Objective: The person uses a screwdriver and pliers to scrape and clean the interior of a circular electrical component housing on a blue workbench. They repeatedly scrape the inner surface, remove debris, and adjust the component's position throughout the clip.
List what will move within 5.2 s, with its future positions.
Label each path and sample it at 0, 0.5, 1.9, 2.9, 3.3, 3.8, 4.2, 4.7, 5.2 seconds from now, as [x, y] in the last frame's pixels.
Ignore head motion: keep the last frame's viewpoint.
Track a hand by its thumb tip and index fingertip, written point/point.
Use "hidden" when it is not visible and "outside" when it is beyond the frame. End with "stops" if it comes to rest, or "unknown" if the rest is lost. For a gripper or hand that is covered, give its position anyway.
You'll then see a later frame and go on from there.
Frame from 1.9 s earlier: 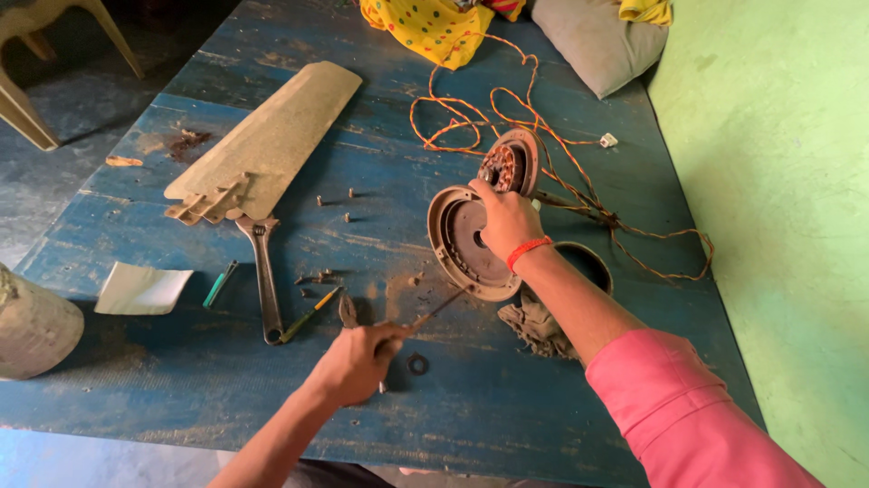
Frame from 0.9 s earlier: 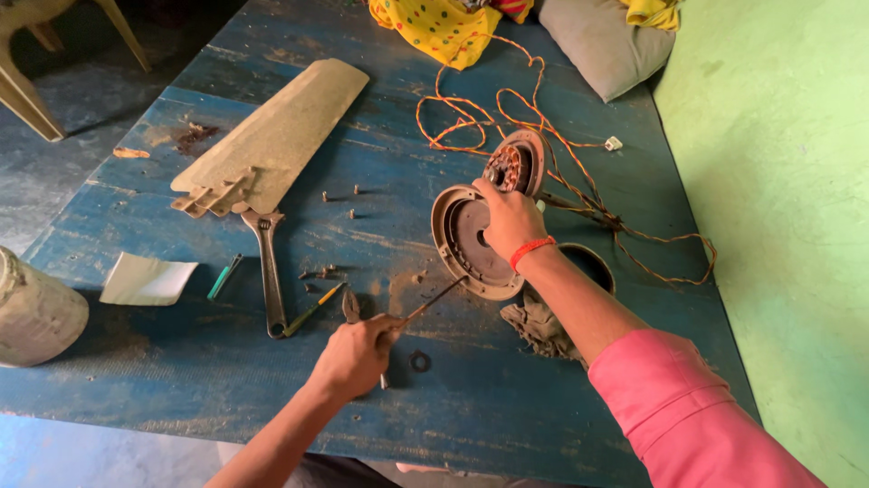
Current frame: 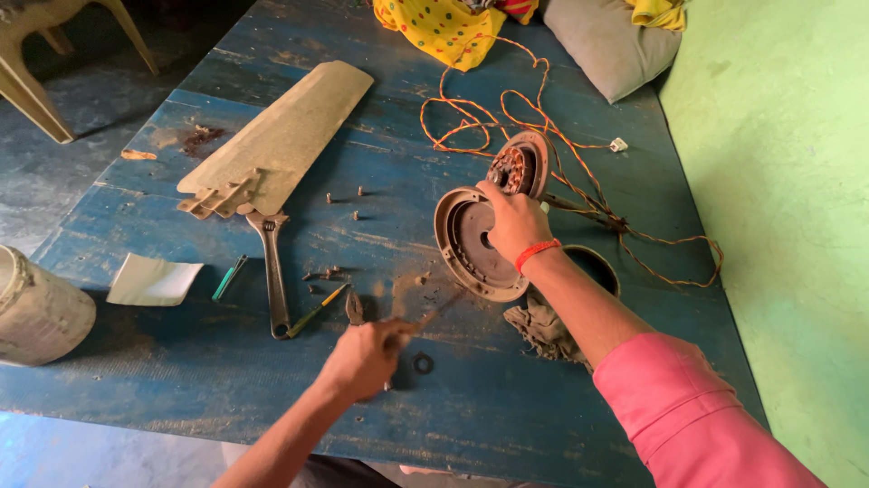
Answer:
long screwdriver: [424, 320] [416, 315] [409, 299] [423, 321] [412, 301] [408, 295] [410, 282] [410, 271] [410, 278]
left hand: [400, 335]/[411, 325] [400, 335]/[411, 323] [387, 321]/[398, 310] [403, 339]/[410, 329] [386, 327]/[396, 306] [374, 340]/[392, 298] [379, 304]/[390, 298] [384, 276]/[393, 271] [379, 292]/[389, 287]

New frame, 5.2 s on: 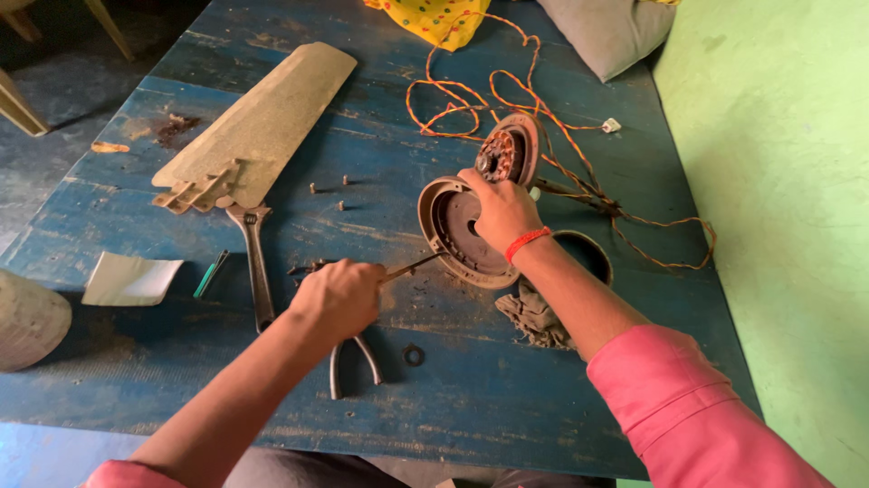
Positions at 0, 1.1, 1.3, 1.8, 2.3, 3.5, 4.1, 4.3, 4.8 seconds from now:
long screwdriver: [398, 274] [390, 293] [412, 310] [401, 298] [412, 316] [398, 303] [390, 280] [407, 304] [414, 310]
left hand: [366, 289]/[376, 283] [371, 308]/[374, 302] [386, 326]/[391, 318] [375, 321]/[386, 312] [391, 330]/[391, 324] [365, 328]/[382, 304] [355, 306]/[370, 288] [377, 326]/[397, 306] [382, 337]/[406, 310]
right hand: [486, 211]/[462, 175] [492, 216]/[474, 176] [492, 214]/[473, 176] [492, 214]/[473, 176] [488, 209]/[488, 185] [485, 215]/[464, 178] [489, 218]/[465, 172] [485, 214]/[456, 174] [485, 212]/[455, 174]

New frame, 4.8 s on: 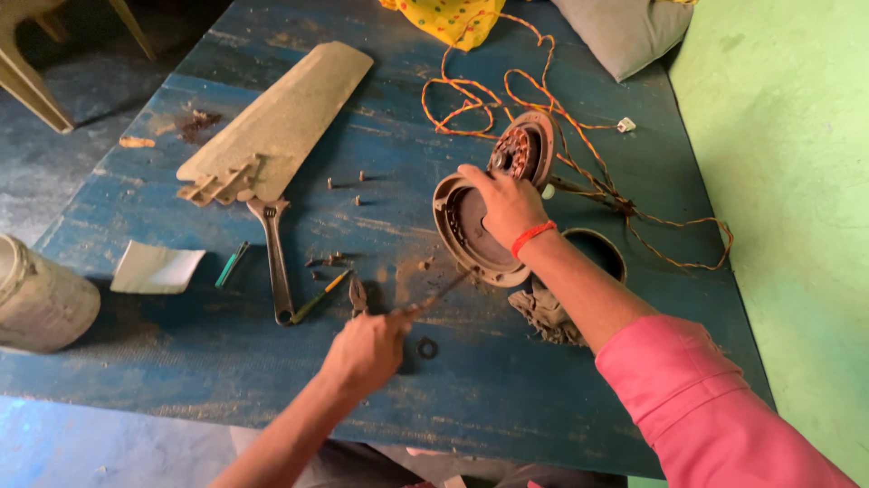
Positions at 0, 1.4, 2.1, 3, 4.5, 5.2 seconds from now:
long screwdriver: [424, 304] [423, 308] [410, 285] [433, 305] [417, 301] [420, 301]
left hand: [392, 330]/[416, 304] [385, 334]/[394, 326] [379, 309]/[392, 304] [402, 328]/[417, 311] [385, 335]/[403, 315] [392, 329]/[413, 313]

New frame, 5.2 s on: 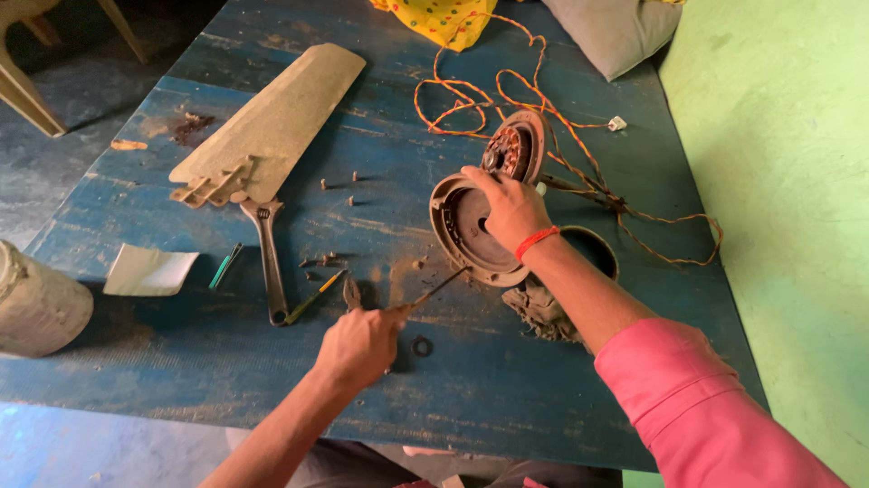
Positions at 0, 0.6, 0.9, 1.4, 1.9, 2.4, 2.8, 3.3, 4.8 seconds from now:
left hand: [391, 328]/[412, 312] [395, 324]/[413, 304] [402, 328]/[417, 311] [398, 324]/[419, 305] [403, 326]/[421, 310] [383, 320]/[396, 313] [386, 323]/[405, 309] [382, 320]/[400, 301] [376, 323]/[386, 318]

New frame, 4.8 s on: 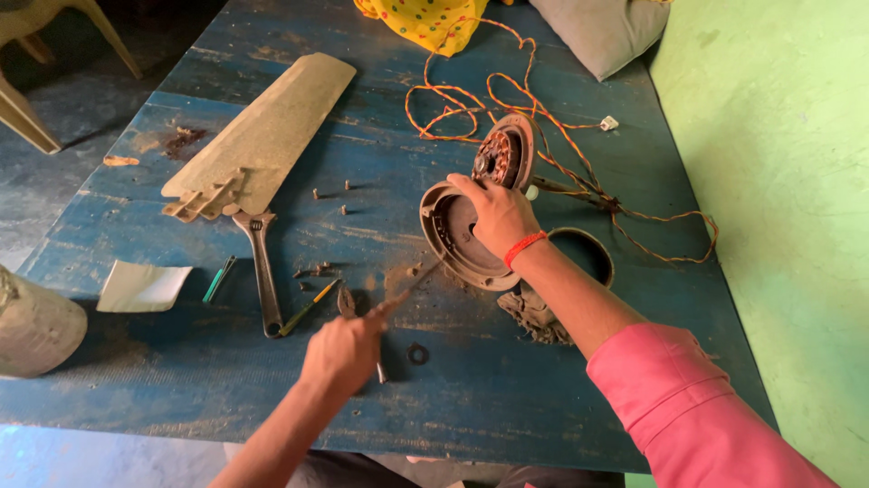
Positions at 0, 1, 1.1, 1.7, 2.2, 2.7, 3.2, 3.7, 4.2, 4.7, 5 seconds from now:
long screwdriver: [396, 300] [395, 302] [399, 298] [432, 313] [408, 296] [397, 294] [405, 294] [400, 296] [394, 290] [431, 318] [387, 272]
left hand: [371, 330]/[381, 324] [375, 327]/[394, 302] [377, 329]/[395, 312] [401, 342]/[419, 318] [386, 324]/[400, 300] [370, 315]/[382, 291] [378, 330]/[391, 301] [371, 329]/[387, 299] [376, 325]/[385, 300] [389, 350]/[407, 315] [360, 307]/[372, 276]
right hand: [486, 212]/[454, 176] [486, 212]/[454, 175] [488, 211]/[457, 174] [488, 208]/[456, 174] [491, 207]/[457, 173] [490, 210]/[461, 170] [496, 210]/[468, 170] [497, 211]/[472, 168] [495, 211]/[468, 169] [496, 208]/[470, 169] [501, 208]/[476, 167]

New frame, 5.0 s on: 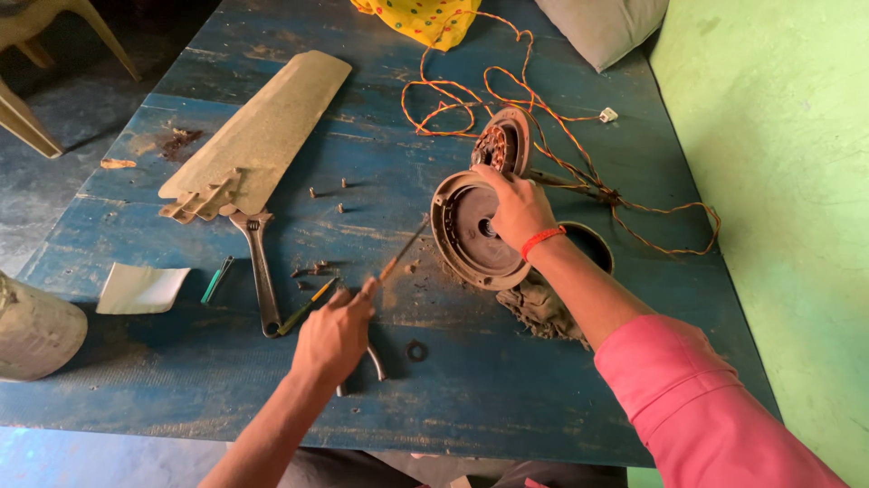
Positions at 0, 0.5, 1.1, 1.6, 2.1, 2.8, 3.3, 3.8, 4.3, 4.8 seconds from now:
round metal fan housing cover: [481, 229] [480, 228] [478, 227] [477, 227] [494, 241] [484, 237] [483, 236] [484, 233] [486, 230] [490, 227]
long screwdriver: [386, 271] [389, 257] [398, 279] [427, 320] [408, 305] [409, 309] [414, 308] [419, 309] [416, 296] [416, 293]
left hand: [358, 307]/[370, 276] [345, 302]/[367, 271] [377, 319]/[388, 288] [412, 350]/[416, 327] [385, 333]/[387, 310] [384, 337]/[386, 321] [390, 343]/[398, 321] [396, 344]/[402, 319] [372, 331]/[392, 301] [377, 332]/[392, 294]
right hand: [499, 206]/[474, 165] [498, 208]/[472, 167] [497, 206]/[470, 167] [493, 204]/[465, 166] [494, 207]/[491, 186] [499, 210]/[495, 194] [495, 209]/[486, 187] [493, 208]/[488, 189] [499, 202]/[494, 185] [503, 198]/[482, 180]

